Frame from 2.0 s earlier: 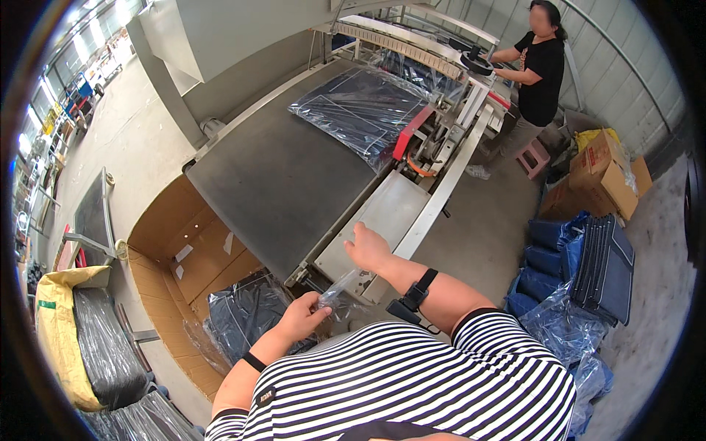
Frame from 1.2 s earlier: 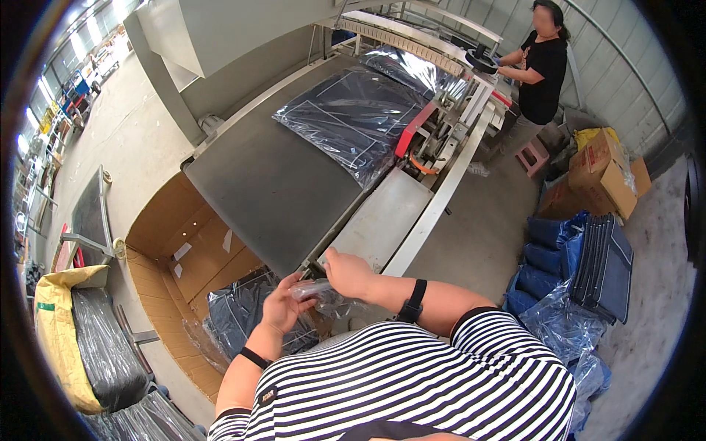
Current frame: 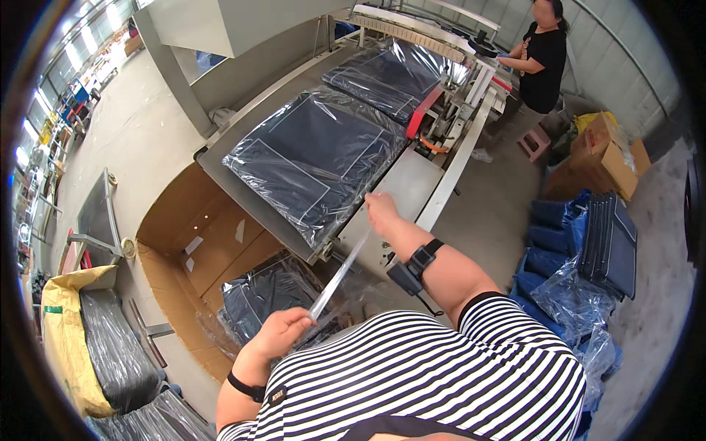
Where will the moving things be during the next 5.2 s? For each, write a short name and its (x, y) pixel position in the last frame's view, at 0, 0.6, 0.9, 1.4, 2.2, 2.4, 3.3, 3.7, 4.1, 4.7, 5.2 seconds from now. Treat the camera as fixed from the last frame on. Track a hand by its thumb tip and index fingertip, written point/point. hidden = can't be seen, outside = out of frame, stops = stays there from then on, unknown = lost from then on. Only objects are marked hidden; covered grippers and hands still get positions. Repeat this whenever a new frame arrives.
clear plastic film strip: (340, 273) (340, 307) (348, 305) (402, 273) (404, 295) (404, 300) (409, 310) (412, 314) (385, 313) (378, 309) (369, 299)
plastic-wrapped navy fabric item: (314, 161) (314, 161) (314, 161) (286, 188) (162, 259) (165, 248) (225, 252) stops
left hand: (307, 319)/(312, 323) (289, 312)/(296, 313) (274, 279)/(275, 282) (253, 224)/(259, 224) (130, 230)/(142, 226) (148, 224)/(151, 223) (186, 286)/(179, 285) (228, 363)/(227, 349) (133, 370)/(121, 358) outside/(200, 440) unknown
right hand: (365, 193)/(366, 195) (327, 262)/(342, 243) (338, 252)/(347, 240) (384, 275)/(386, 259) (378, 269)/(380, 258) (379, 272)/(382, 260) (384, 275)/(389, 261) (379, 269)/(383, 254) (373, 261)/(374, 248) (369, 256)/(368, 247) (368, 252)/(368, 245)

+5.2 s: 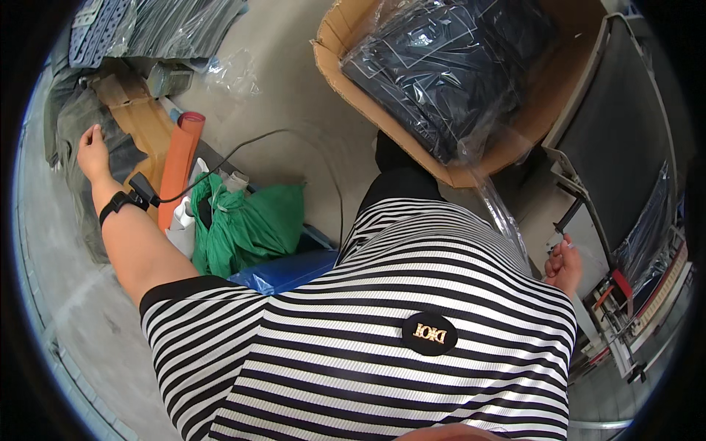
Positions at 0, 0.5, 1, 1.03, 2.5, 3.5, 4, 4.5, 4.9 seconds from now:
clear plastic film strip: (503, 218) (505, 218) (519, 273) (518, 273) (495, 264) (491, 257) (489, 260) (490, 258) (493, 254)
right hand: (566, 240)/(564, 232) (571, 232)/(571, 224) (562, 244)/(565, 236) (561, 245)/(563, 236) (553, 247)/(556, 246) (552, 238)/(553, 244) (551, 239)/(554, 244) (548, 238)/(552, 243) (553, 233)/(557, 239)

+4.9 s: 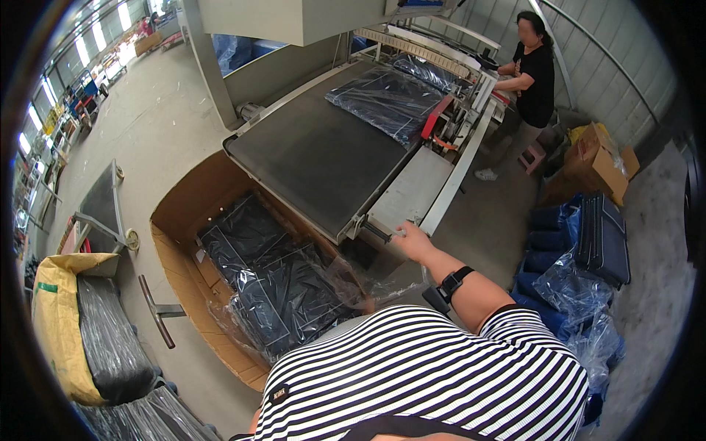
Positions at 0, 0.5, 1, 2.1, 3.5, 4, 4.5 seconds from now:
clear plastic film strip: (417, 282) (361, 253) (340, 286) (385, 271) (421, 244) (415, 257) (410, 265)
plastic-wrapped navy fabric item: (385, 101) (385, 101) (385, 101) (385, 101) (241, 291) (288, 315) (289, 300)
left hand: (297, 343)/(296, 339) (301, 323)/(302, 320) (360, 254)/(366, 261) (272, 225)/(276, 233) (205, 286)/(213, 281) (260, 353)/(252, 345) (266, 312)/(261, 307)
right hand: (394, 237)/(400, 227) (358, 276)/(357, 263) (341, 330)/(329, 324) (381, 286)/(380, 286) (417, 260)/(412, 267) (410, 257)/(406, 264) (406, 270)/(402, 273)

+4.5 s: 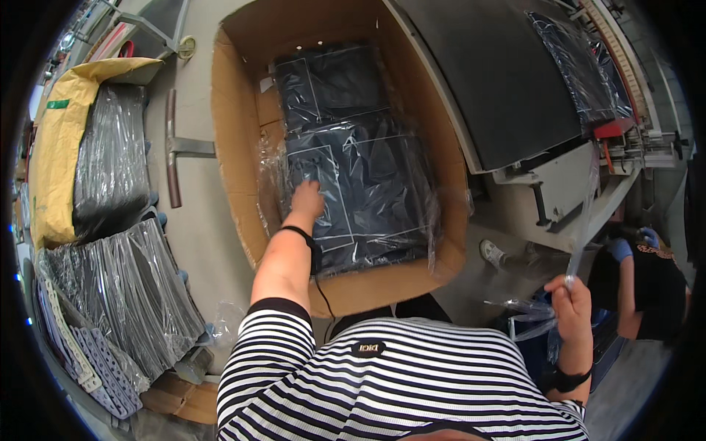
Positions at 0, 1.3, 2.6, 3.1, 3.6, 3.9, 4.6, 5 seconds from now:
clear plastic film strip: (565, 289) (495, 273) (522, 253) (525, 274) (527, 266) (527, 258) (524, 269) (516, 259)
plastic-wrapped navy fabric item: (359, 194) (374, 190) (358, 202) stops
left hand: (319, 193)/(316, 183) (333, 167)/(318, 147) (362, 228)/(356, 211) (289, 277)/(281, 267) (190, 322)/(185, 320) (223, 331)/(215, 325) (323, 271)/(318, 252) (502, 257)/(503, 252)
right hand: (556, 289)/(550, 289) (475, 281)/(468, 278) (503, 278)/(498, 272) (511, 293)/(507, 287) (517, 277)/(515, 279) (516, 268)/(514, 268) (506, 290)/(506, 289) (495, 288)/(499, 280)

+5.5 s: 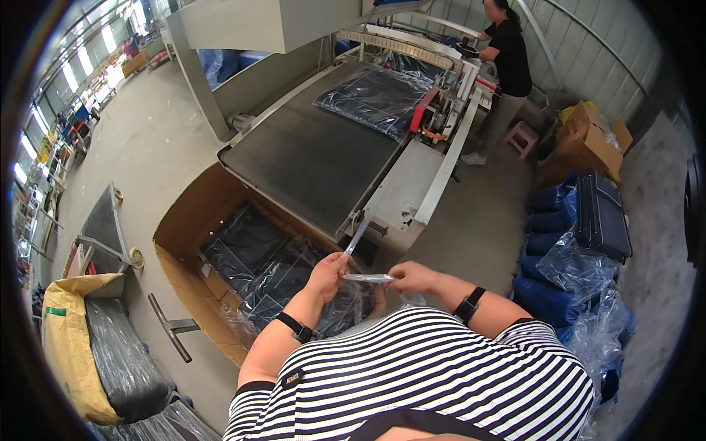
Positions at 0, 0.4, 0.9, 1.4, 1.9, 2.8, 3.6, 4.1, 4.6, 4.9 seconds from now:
clear plastic film strip: (364, 278) (402, 240) (401, 242) (408, 248) (412, 249) (382, 280) (334, 304) (352, 284) (384, 289) (387, 282)
plastic-wrapped navy fabric item: (373, 99) (373, 99) (373, 99) (373, 99) (373, 99) (373, 99) (373, 99) (373, 99) (373, 99) (315, 186)
left hand: (348, 253)/(353, 257) (383, 266)/(382, 264) (356, 294)/(358, 279) (281, 392)/(253, 382) (293, 395)/(264, 386) (296, 398)/(267, 386) (349, 261)/(358, 268) (334, 333)/(337, 330) (274, 246)/(281, 250) (278, 217)/(287, 217)
right hand: (391, 282)/(386, 281) (409, 209)/(399, 214) (408, 198)/(404, 195) (405, 200)/(407, 198) (406, 203)/(409, 198) (365, 261)/(362, 249) (340, 347)/(321, 342) (371, 224)/(361, 238) (383, 237)/(385, 244) (384, 249)/(386, 252)

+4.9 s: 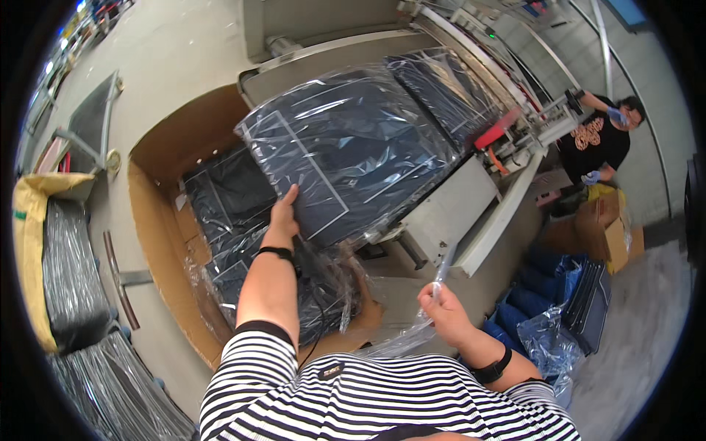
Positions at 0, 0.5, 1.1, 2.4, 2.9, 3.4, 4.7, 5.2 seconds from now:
clear plastic film strip: (414, 331) (428, 314) (397, 322) (391, 317) (408, 317) (419, 311) (410, 274) (466, 278)
plastic-wrapped navy fabric item: (347, 154) (294, 170) (151, 213) (235, 187) stops
left hand: (296, 181)/(306, 183) (180, 176)/(205, 167) (125, 179)/(141, 176) (230, 365)/(215, 357) (246, 360)/(232, 353) (252, 359)/(240, 350) (432, 232)/(434, 236) (433, 220)/(431, 229)
right hand: (425, 293)/(423, 295) (435, 297)/(433, 293) (416, 287)/(417, 283) (407, 274)/(410, 270) (418, 280)/(420, 274) (418, 295)/(420, 285) (407, 291)/(410, 284) (495, 257)/(491, 236)

